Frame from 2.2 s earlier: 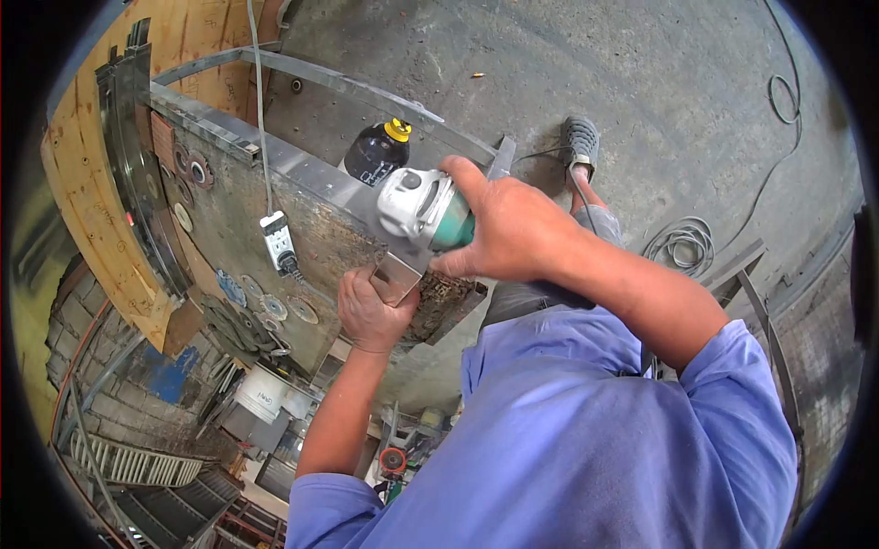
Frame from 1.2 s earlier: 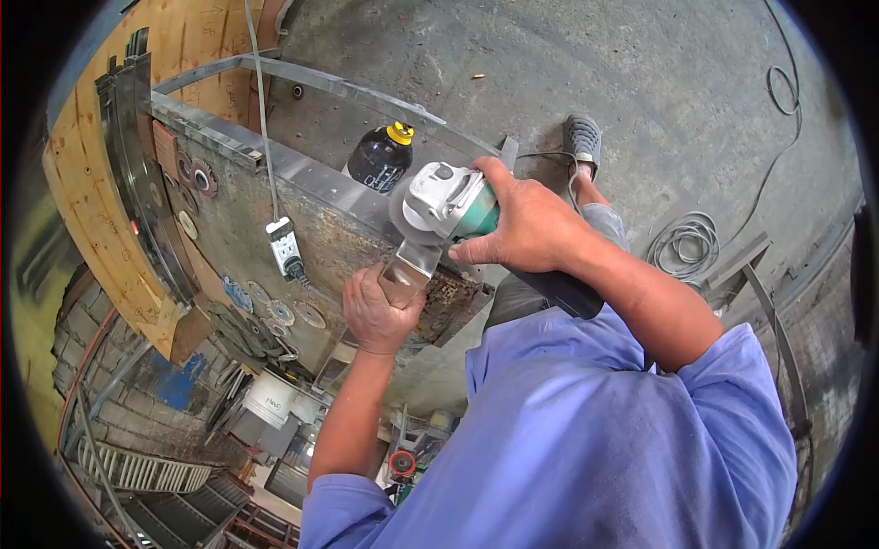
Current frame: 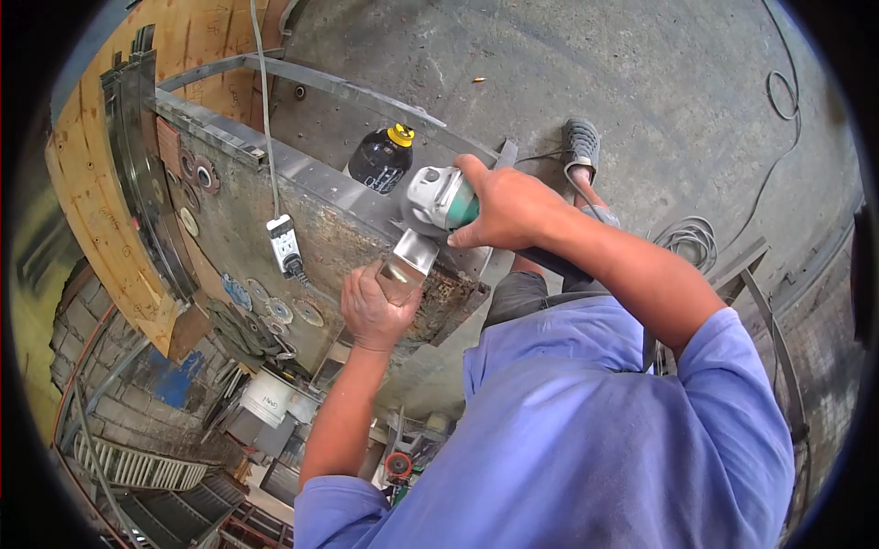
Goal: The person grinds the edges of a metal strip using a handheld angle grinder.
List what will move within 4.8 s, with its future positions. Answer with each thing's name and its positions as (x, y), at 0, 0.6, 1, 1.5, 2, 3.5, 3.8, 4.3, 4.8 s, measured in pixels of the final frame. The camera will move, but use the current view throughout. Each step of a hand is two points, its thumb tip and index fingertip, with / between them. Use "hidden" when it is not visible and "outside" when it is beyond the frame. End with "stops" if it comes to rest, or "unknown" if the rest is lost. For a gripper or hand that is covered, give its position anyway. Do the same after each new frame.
green and silver angle grinder: (463, 207) (483, 215) (476, 224) (475, 221) (525, 234) (635, 365) (530, 395) (473, 393) (470, 380)
long shiny metal strip: (404, 269) (409, 274) (410, 278) (409, 276) (408, 275) (343, 345) (372, 318) stops
left hand: (418, 284)/(380, 261) (429, 288)/(389, 262) (427, 288)/(387, 260) (425, 287)/(387, 259) (429, 288)/(386, 262) (368, 311)/(345, 290) (423, 371)/(406, 346) (441, 419)/(504, 421) (451, 412)/(485, 414)
right hand: (461, 243)/(469, 168) (468, 256)/(489, 174) (463, 268)/(481, 180) (464, 266)/(478, 174) (508, 273)/(525, 194) (603, 374)/(671, 312) (492, 406)/(563, 350) (435, 397)/(501, 361) (431, 386)/(494, 350)

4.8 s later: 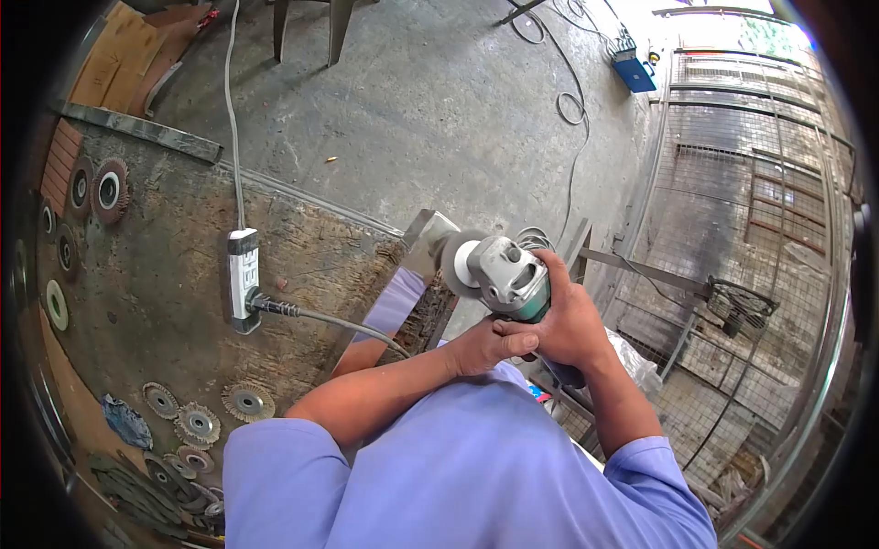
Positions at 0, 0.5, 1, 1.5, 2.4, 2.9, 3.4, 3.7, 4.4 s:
green and silver angle grinder: (530, 301) (519, 287) (527, 287) (514, 278) (514, 280) (522, 285) (531, 305) (509, 273) (526, 296)
left hand: (535, 340)/(543, 346) (523, 328)/(546, 334) (529, 323)/(554, 328) (513, 314)/(558, 313) (513, 320)/(551, 317) (523, 321)/(551, 327) (534, 341)/(554, 342) (515, 315)/(544, 309) (532, 326)/(560, 336)
right hand: (501, 332)/(537, 256) (493, 315)/(531, 237) (500, 316)/(535, 238) (498, 308)/(528, 226) (494, 309)/(528, 228) (497, 313)/(533, 236) (509, 329)/(545, 258) (494, 307)/(524, 229) (514, 327)/(543, 260)

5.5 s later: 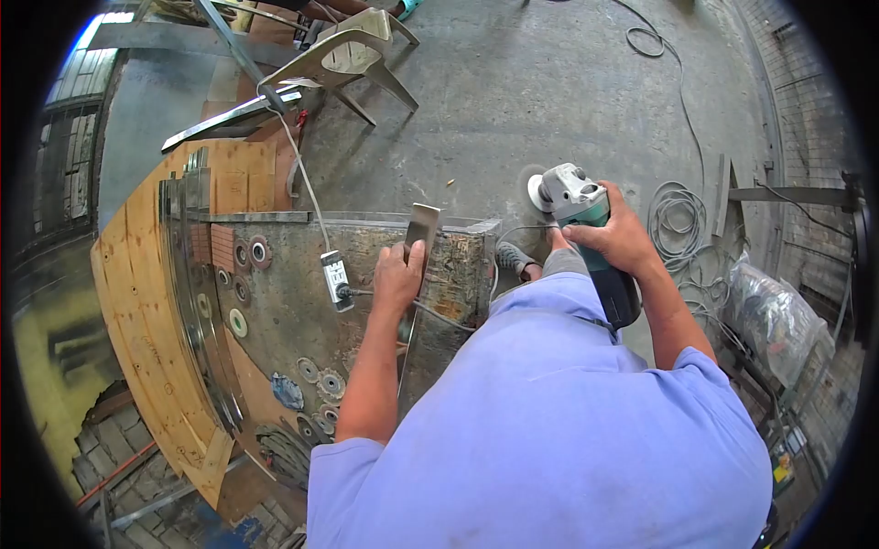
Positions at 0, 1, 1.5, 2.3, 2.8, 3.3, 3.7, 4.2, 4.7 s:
green and silver angle grinder: (589, 224) (587, 230) (488, 208) (463, 129) (568, 132) (538, 169) (513, 166) (280, 266) (287, 290)
long shiny metal strip: (407, 316) (429, 286) (407, 327) stops
black plug with grey cord: (346, 291) (346, 291) (346, 291) (348, 290) (352, 293) (346, 281) (354, 337) (371, 312) (371, 312)
left hand: (427, 248)/(406, 246) (438, 217)/(409, 207) (524, 309)/(509, 266) (354, 295)/(349, 286) (359, 292)/(347, 286) (354, 288)/(342, 281) (355, 349)/(336, 341) (359, 320)/(365, 299) (325, 249)/(329, 243)
right hand: (567, 233)/(593, 186) (567, 239)/(589, 186) (470, 184)/(453, 161) (460, 167)/(447, 121) (563, 157)/(555, 127) (530, 212)/(523, 167) (503, 215)/(504, 143) (289, 297)/(276, 260) (301, 292)/(278, 281)

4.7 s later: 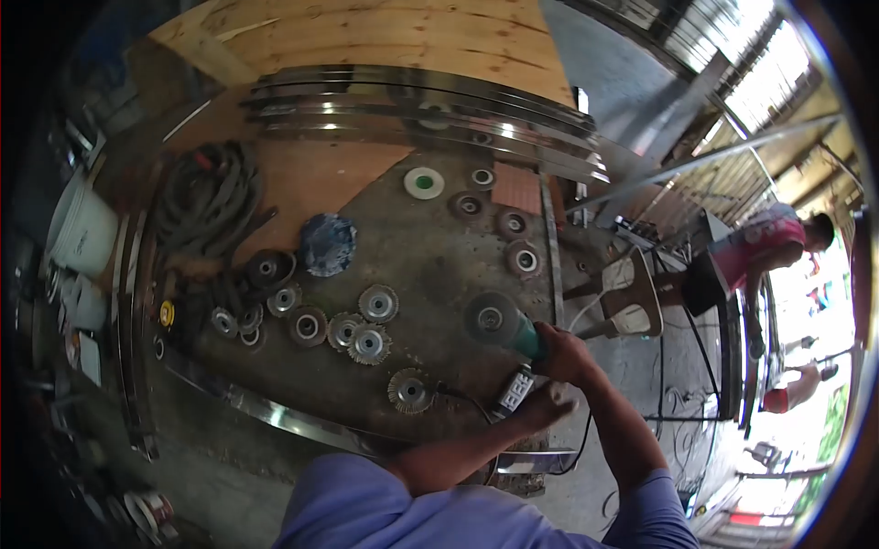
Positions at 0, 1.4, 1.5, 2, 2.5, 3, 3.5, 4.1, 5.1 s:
green and silver angle grinder: (526, 340) (507, 329) (507, 329) (507, 329) (507, 329) (507, 329) (507, 329) (507, 329) hidden
long shiny metal strip: (323, 430) (401, 434) (396, 434) (306, 456) (411, 499) (447, 538) (497, 528) (646, 477) (724, 474)
left hand: (572, 401)/(565, 392) (390, 471)/(394, 442) (385, 473)/(390, 443) (295, 533)/(290, 486) outside/(391, 533) outside outside/(495, 533) (650, 539)/(655, 529) (719, 501)/(706, 499)
right hand: (531, 367)/(533, 328) (531, 472)/(534, 466) (533, 472)/(536, 465) (542, 461)/(542, 448) outside outside outside outside/(644, 536) (704, 509)/(703, 511)

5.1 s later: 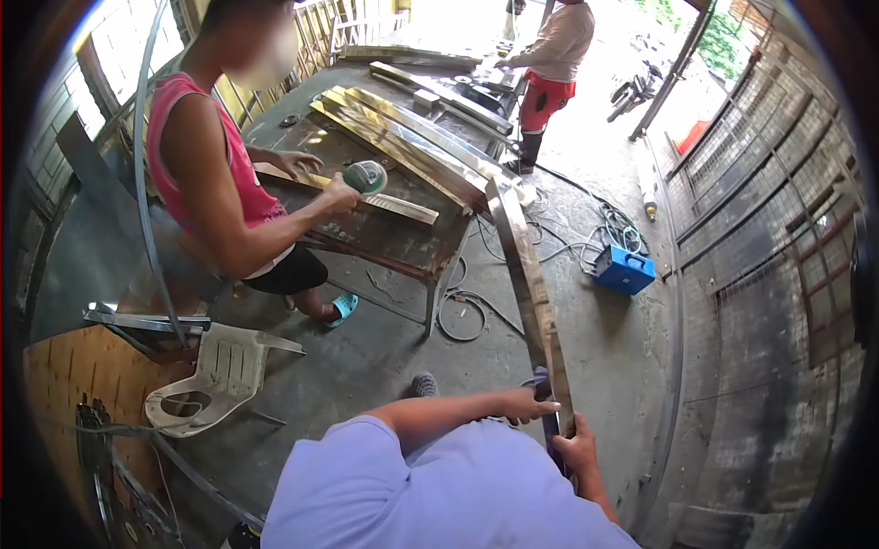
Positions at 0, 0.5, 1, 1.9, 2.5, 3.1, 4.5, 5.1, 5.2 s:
long shiny metal strip: (537, 323) (497, 217) (418, 170) (391, 132) (422, 147) (422, 147) hidden hidden hidden
left hand: (558, 408)/(542, 409) (523, 250)/(526, 257) (421, 172)/(425, 178) (425, 167)/(407, 174) (457, 228)/(461, 233) (414, 389)/(412, 393) outside outside outside
right hand: (551, 436)/(566, 416) (558, 330)/(568, 299) (520, 267)/(529, 246) (458, 144)/(471, 136) (511, 264)/(512, 255) (532, 315)/(535, 311) outside outside outside

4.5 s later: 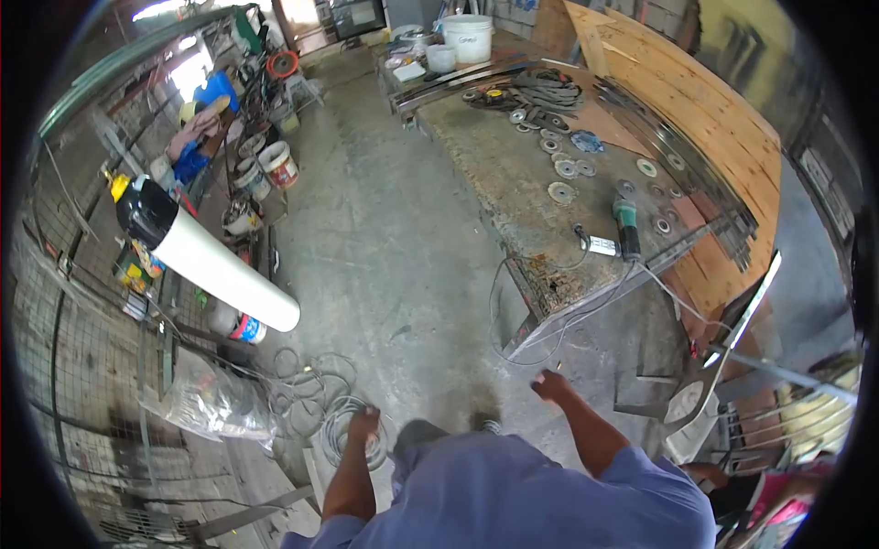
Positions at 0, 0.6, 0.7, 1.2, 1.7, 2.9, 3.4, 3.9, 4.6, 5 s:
long shiny metal strip: (464, 85) (464, 85) (464, 85) (464, 85) (464, 85) (467, 117) (466, 156) (485, 174) (496, 194) (505, 203)
left hand: (380, 415)/(375, 414) (356, 385)/(354, 395) (345, 348)/(345, 356) (358, 241)/(355, 248) (392, 124)/(382, 123) (471, 85)/(473, 90) (469, 107)/(468, 110) (475, 124)/(475, 130) (473, 148)/(464, 152) (508, 201)/(525, 193)
right hand: (529, 384)/(540, 378) (502, 239)/(517, 236) (501, 244)/(520, 244) (491, 231)/(510, 237) (490, 237)/(501, 248) (396, 107)/(423, 116) (432, 218)/(452, 219) (530, 233)/(537, 236) (534, 266)/(563, 282) (536, 277)/(539, 291)

